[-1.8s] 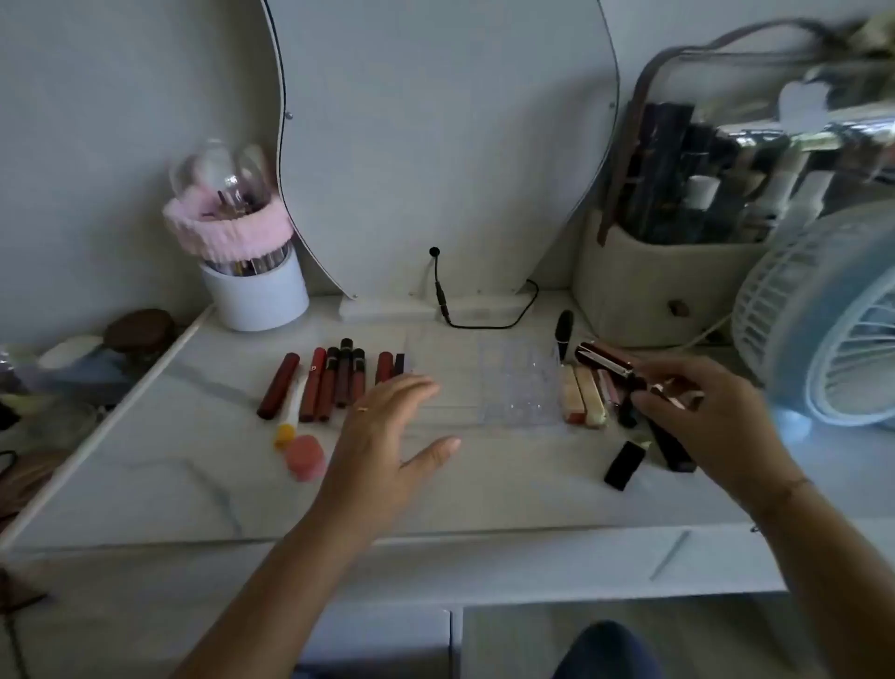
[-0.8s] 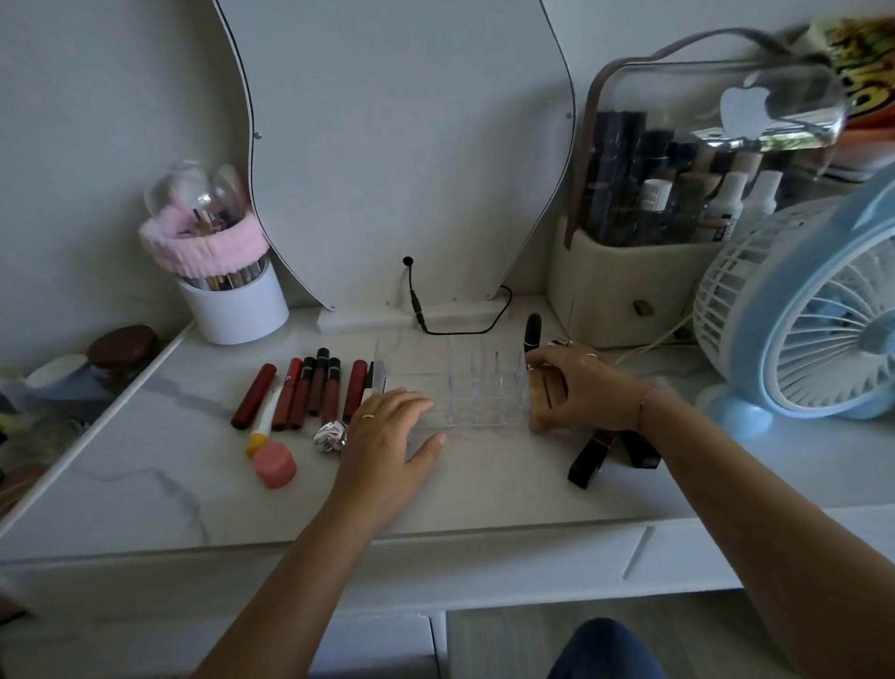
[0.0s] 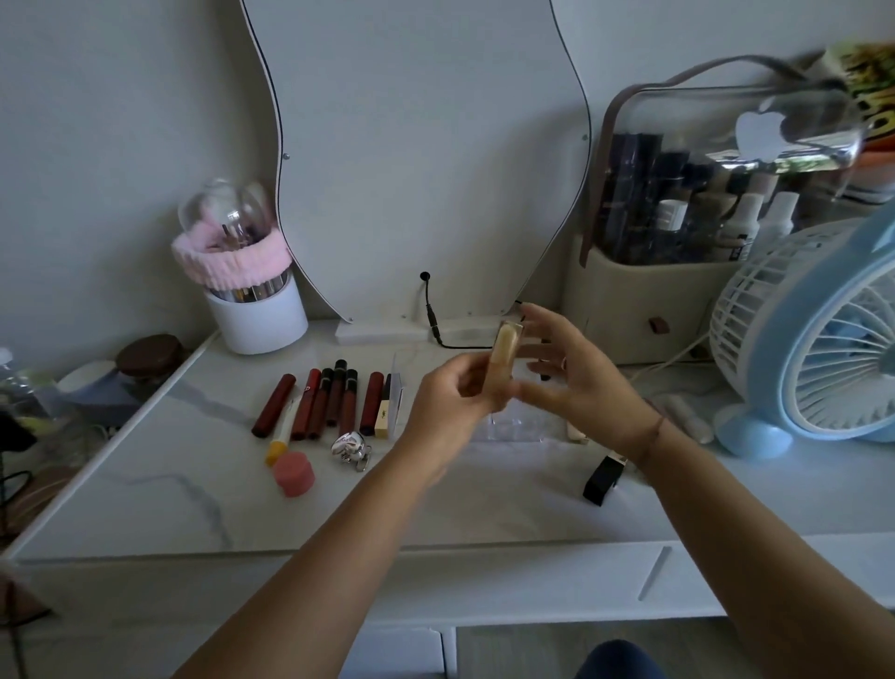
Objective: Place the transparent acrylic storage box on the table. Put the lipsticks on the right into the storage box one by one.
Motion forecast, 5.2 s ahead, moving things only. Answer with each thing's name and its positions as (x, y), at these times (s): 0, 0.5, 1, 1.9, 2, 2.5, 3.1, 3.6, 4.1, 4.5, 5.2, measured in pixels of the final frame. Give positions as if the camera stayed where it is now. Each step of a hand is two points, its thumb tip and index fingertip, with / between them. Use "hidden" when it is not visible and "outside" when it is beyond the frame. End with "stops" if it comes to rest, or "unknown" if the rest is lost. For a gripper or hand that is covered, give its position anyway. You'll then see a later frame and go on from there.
gold square lipstick: (501, 358) (490, 325) (475, 332) (472, 364) stops
pale gold lipstick with pink end: (575, 430) (575, 430) (575, 430) (575, 430) (575, 430) (569, 421) (545, 333) (488, 326) (498, 326) (500, 359) (511, 364)
left hand: (514, 378)/(510, 356) (454, 416)/(450, 395) (446, 423)/(457, 413) stops
right hand: (502, 386)/(515, 308) (496, 309)/(498, 297) (477, 316)/(477, 297) (493, 336)/(494, 324) (530, 333)/(531, 330) (551, 394)/(568, 399) (547, 317)/(547, 304) (494, 315)/(494, 299) (503, 315)/(500, 295) (501, 346)/(502, 335) (589, 384)/(581, 364)

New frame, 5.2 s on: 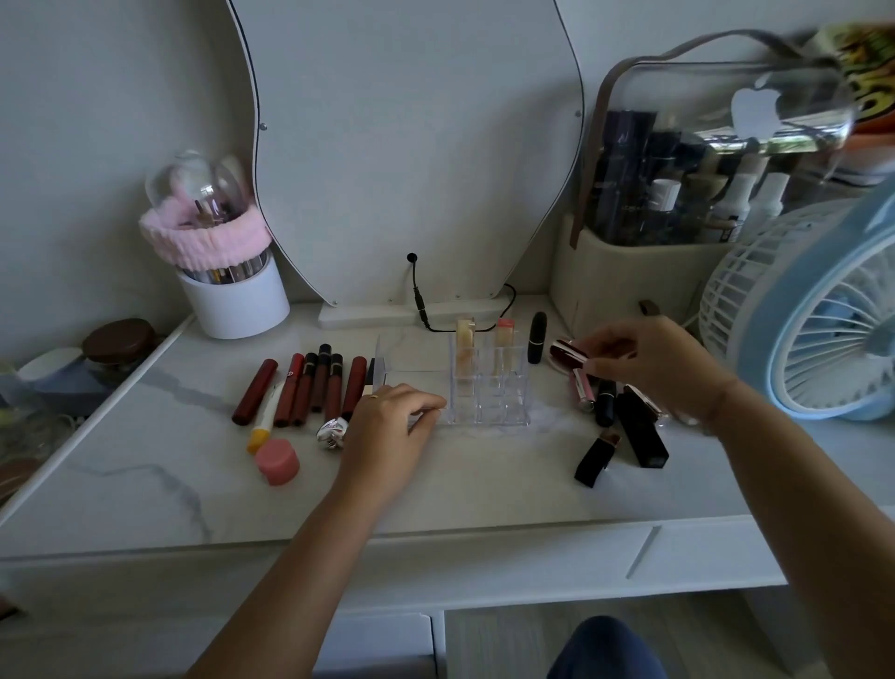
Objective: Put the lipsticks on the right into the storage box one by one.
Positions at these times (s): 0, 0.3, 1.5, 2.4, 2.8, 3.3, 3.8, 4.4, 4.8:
black and gold square lipstick: (597, 459) (597, 459) (462, 392) stops
long black square lipstick: (642, 430) (642, 430) (642, 430) (634, 414) (558, 349) (464, 325) (463, 348) stops
black bullet-shaped lipstick: (606, 403) (606, 403) (606, 403) (606, 403) (606, 403) (606, 403) (606, 403) (606, 403) (585, 407)
right hand: (582, 366)/(573, 346) (603, 463)/(574, 439) (462, 384)/(463, 368) (631, 425)/(651, 411) (547, 351)/(551, 332) (462, 326)/(469, 310) (465, 340)/(460, 321) (582, 398)/(571, 381) (579, 414)/(564, 393)

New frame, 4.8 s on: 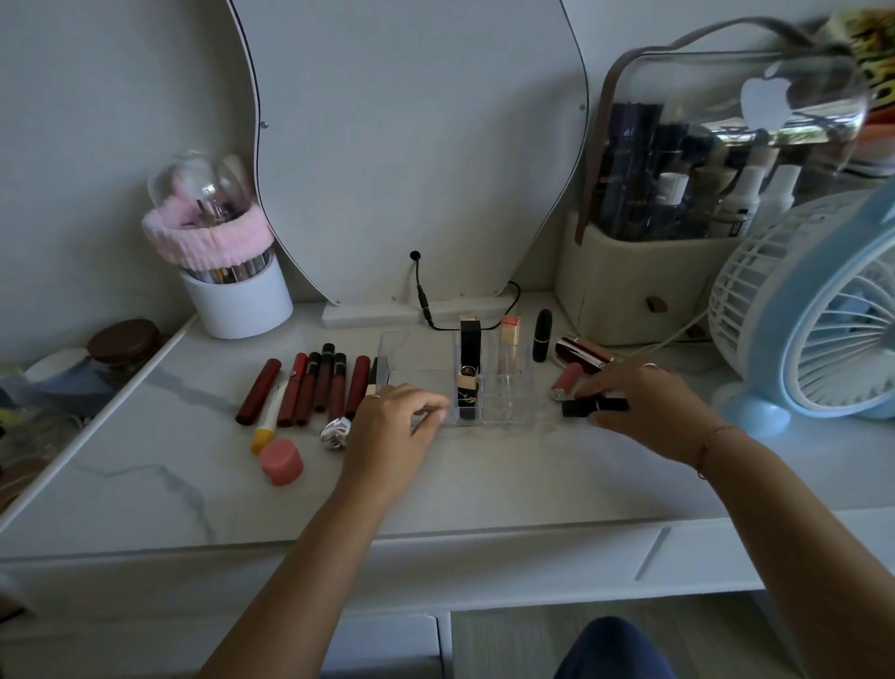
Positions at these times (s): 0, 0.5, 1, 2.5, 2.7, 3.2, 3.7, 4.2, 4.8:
black bullet-shaped lipstick: (593, 406) (510, 371) (496, 382) stops
red lipstick with silver ends: (653, 401) (653, 401) (653, 401) (492, 349) (491, 356) stops
pink lipstick with silver ends: (566, 382) (566, 382) (566, 382) (566, 382) (566, 382) (566, 382) (560, 385) (538, 340) (517, 368)
right hand: (585, 413)/(571, 392) (502, 376)/(501, 353) (491, 385)/(487, 361) (490, 339)/(495, 322) (492, 345)/(496, 327) (592, 337)/(589, 336) (566, 392)/(546, 378) (536, 335)/(542, 324) (516, 359)/(524, 347)

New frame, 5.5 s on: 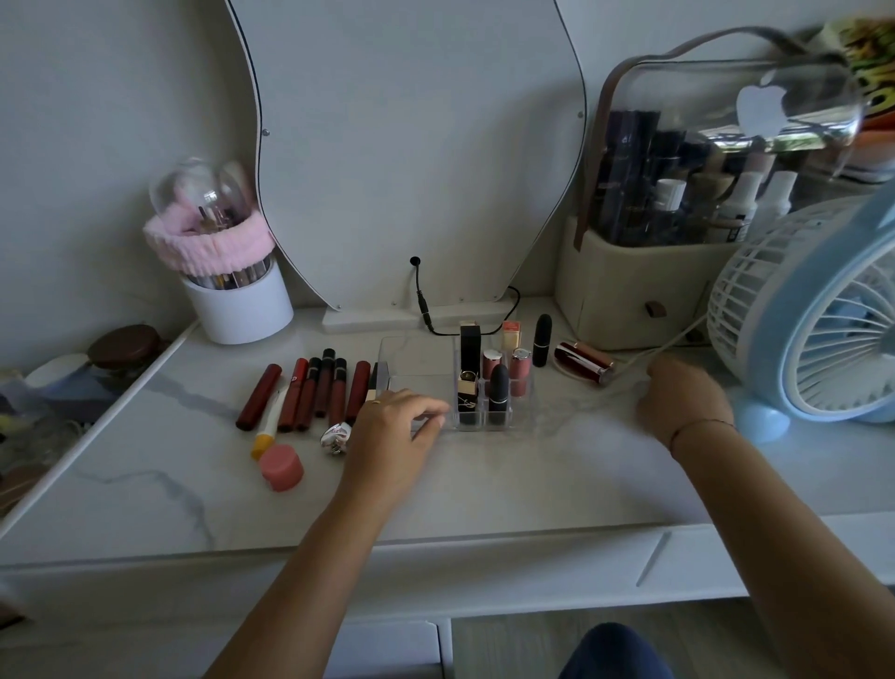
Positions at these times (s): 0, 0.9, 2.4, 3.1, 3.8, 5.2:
white lip balm tube: hidden (575, 369) (520, 392) stops
black bullet-shaped lipstick: (541, 340) (541, 340) (493, 294) (483, 324) stops
metallic dark red lipstick: (582, 363) (582, 363) (582, 363) (582, 363) (582, 363) (564, 370)
right hand: (661, 390)/(655, 386) (553, 375)/(561, 353) (497, 266)/(496, 255) (480, 308)/(476, 300) (555, 303)/(550, 296) (558, 356)/(558, 331)

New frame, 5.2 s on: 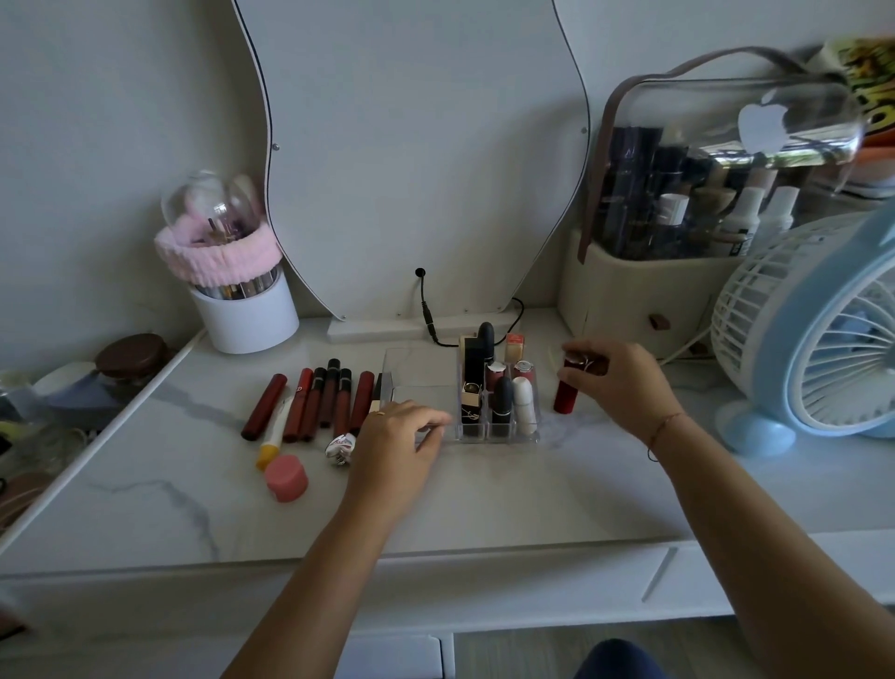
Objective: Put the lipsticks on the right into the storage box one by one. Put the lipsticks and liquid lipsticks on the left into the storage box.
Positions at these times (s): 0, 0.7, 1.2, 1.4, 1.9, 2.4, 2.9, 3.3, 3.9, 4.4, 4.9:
metallic dark red lipstick: (569, 384) (540, 320) (567, 392) stops
dark red liquid lipstick tube: (264, 407) (264, 407) (264, 407) (264, 407) (264, 407) (264, 407) (264, 407) (253, 402) (388, 319) (393, 358) (394, 360)
left hand: (439, 426)/(452, 416) (425, 419)/(435, 404) (432, 418)/(437, 412) (434, 419)/(438, 412) (434, 420)/(439, 413) (433, 421)/(438, 413) (296, 379)/(299, 366) (278, 388)/(250, 404) (395, 309)/(393, 296) (399, 350)/(396, 334) (300, 349)/(299, 343)
right hand: (562, 368)/(562, 343) (538, 303)/(542, 274) (562, 379)/(562, 351) (556, 387)/(559, 356) (582, 360)/(594, 376) (598, 334)/(601, 344) (585, 398)/(599, 402) stops

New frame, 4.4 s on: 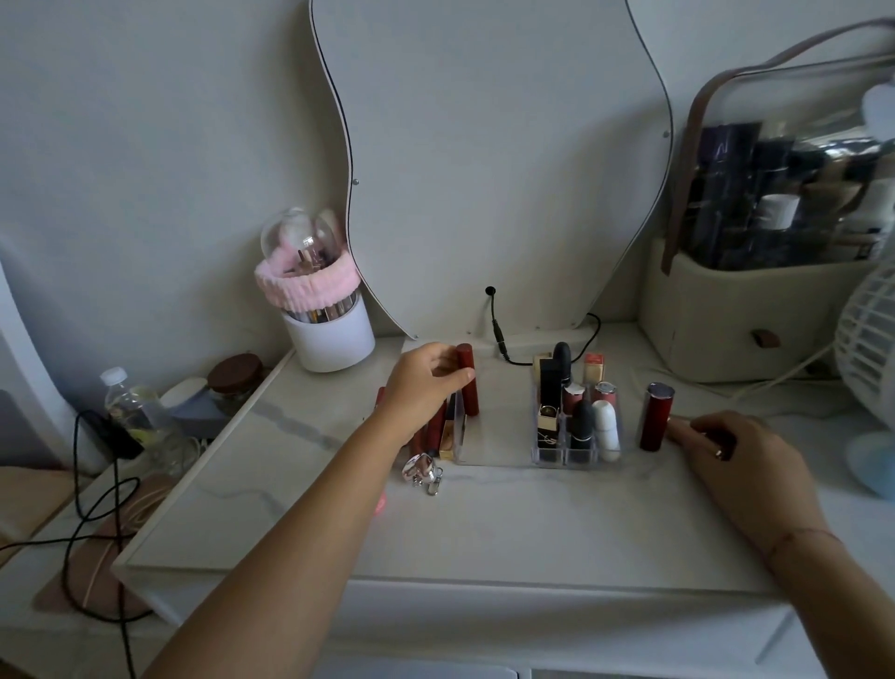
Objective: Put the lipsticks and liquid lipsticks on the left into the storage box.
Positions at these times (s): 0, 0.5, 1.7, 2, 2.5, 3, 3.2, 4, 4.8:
bright red liquid lipstick tube: (377, 423) (377, 423) (373, 426) (373, 402) (403, 344) (435, 357) (458, 352) (482, 373) (484, 373)
left hand: (472, 371)/(468, 355) (378, 370)/(376, 363) (383, 400)/(379, 398) (380, 368)/(382, 363) (396, 311)/(396, 292) (431, 327)/(435, 308) (456, 322)/(454, 301) (495, 357)/(490, 332) (409, 385)/(393, 395)
right hand: (680, 429)/(691, 427) (675, 426)/(689, 431) (677, 427)/(691, 428) (675, 425)/(688, 420) (622, 448)/(647, 425) (641, 412)/(648, 391) stops

